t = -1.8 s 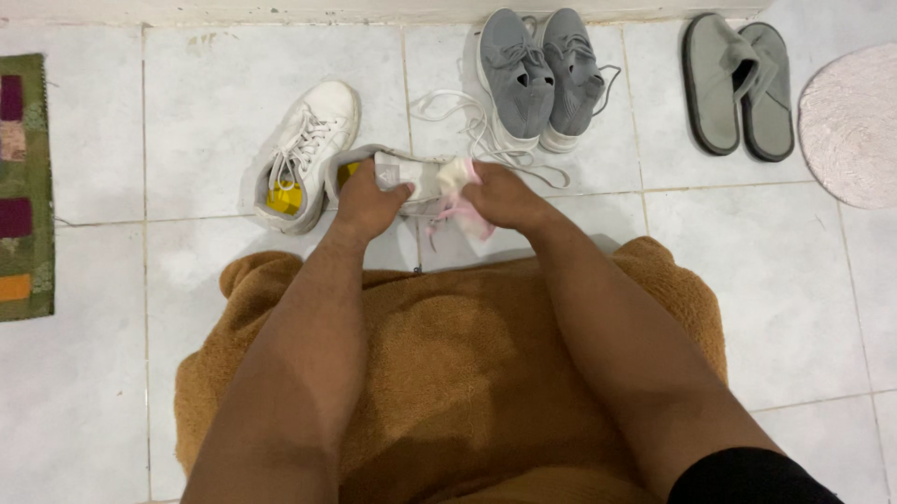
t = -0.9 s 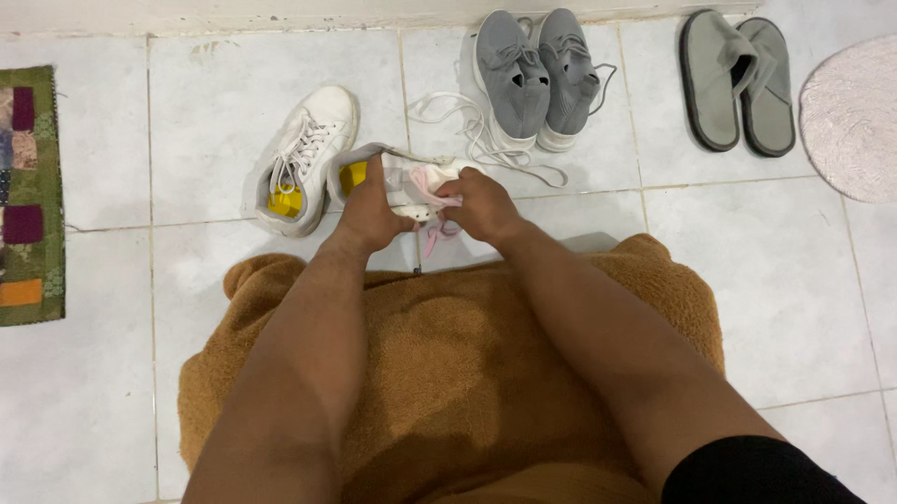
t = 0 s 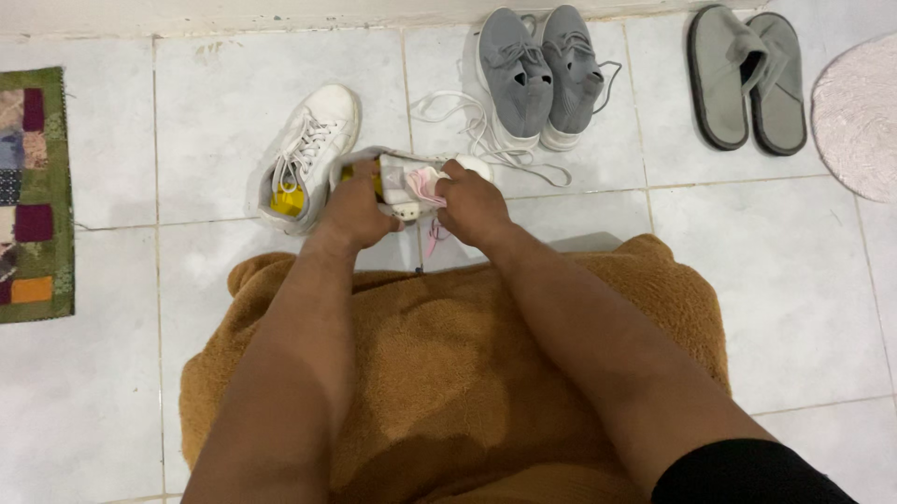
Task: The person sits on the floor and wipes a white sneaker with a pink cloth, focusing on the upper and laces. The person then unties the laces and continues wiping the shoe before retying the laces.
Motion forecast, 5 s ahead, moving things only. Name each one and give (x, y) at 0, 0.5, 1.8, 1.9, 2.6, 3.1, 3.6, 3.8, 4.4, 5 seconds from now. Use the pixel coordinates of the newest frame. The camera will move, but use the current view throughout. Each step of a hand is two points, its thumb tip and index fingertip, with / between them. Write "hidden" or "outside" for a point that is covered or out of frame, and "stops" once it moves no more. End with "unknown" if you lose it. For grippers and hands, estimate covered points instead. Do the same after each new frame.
unlaced white sneaker: (409, 186) (412, 186) (415, 182) (416, 180) (413, 183) (431, 213) (436, 225) (437, 226) (434, 236) (438, 230)
pink and white cloth: (428, 188) (429, 190) (406, 193) (403, 205) (447, 174) (465, 185) (478, 223) (478, 223) (475, 209) (495, 211)
left hand: (402, 225)/(380, 173) (403, 229)/(404, 194) (403, 226)/(404, 200) (403, 218)/(408, 196) (405, 235)/(404, 202) (431, 244)/(413, 225) (417, 193)/(411, 189) (411, 186)/(403, 192) (400, 195)/(407, 201) (403, 189)/(403, 199)
right hand: (444, 217)/(439, 198) (442, 217)/(427, 190) (423, 204)/(403, 184) (416, 213)/(391, 194) (470, 180)/(441, 170) (463, 202)/(455, 180) (447, 195)/(449, 196) (445, 203)/(445, 194) (429, 220)/(421, 218) (485, 182)/(484, 171)

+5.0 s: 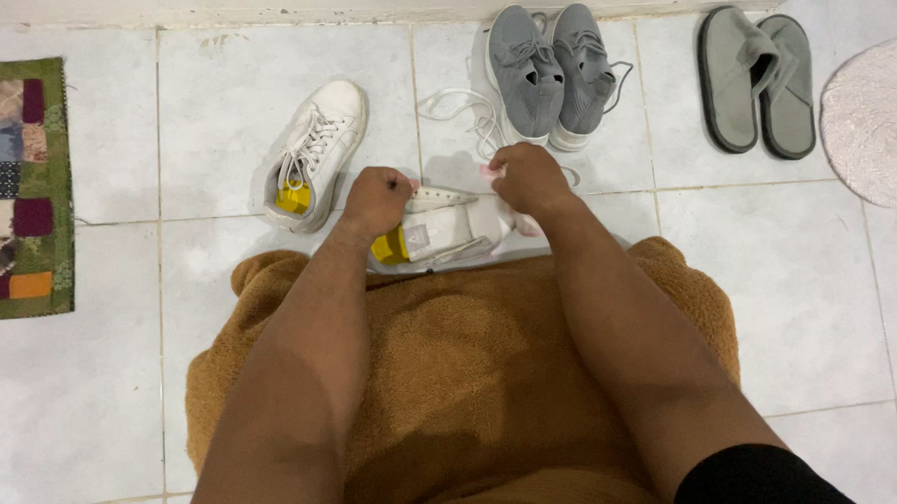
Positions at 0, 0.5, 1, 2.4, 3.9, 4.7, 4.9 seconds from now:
pink and white cloth: (503, 210) (510, 212) (487, 213) (491, 206) (480, 209) (459, 195) (476, 206)
left hand: (412, 186)/(411, 196) (421, 185)/(418, 188) (420, 216)/(410, 212) (419, 192)/(416, 207) (412, 199)/(418, 204) (401, 181)/(408, 185) (419, 182)/(422, 195)
right hand: (494, 181)/(493, 169) (430, 219)/(470, 167) (440, 207)/(467, 187) (419, 234)/(410, 227) (413, 224)/(423, 198) (445, 180)/(459, 178) (411, 210)/(424, 193)

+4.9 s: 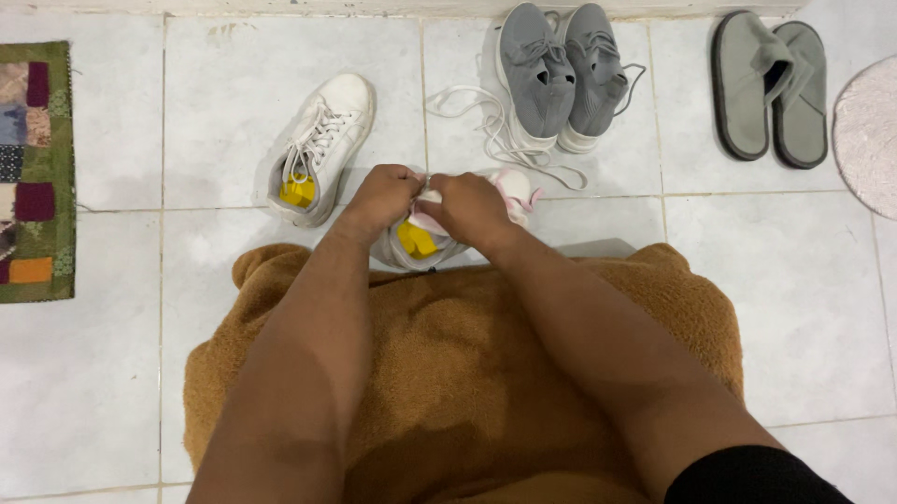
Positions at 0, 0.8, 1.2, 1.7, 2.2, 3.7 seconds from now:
unlaced white sneaker: (447, 220) (449, 217) (449, 217) (454, 218) (454, 218) (447, 190)
pink and white cloth: (479, 203) (458, 198) (470, 202) (497, 198) stops
left hand: (423, 178)/(426, 192) (414, 183)/(421, 186) (415, 180)/(412, 185) (414, 180)/(412, 187) (419, 187)/(416, 188) (447, 222)/(439, 169)
right hand: (415, 206)/(428, 189) (448, 179)/(472, 181) (467, 187)/(494, 185) (441, 211)/(472, 204) (482, 180)/(492, 172) (491, 159)/(505, 158)

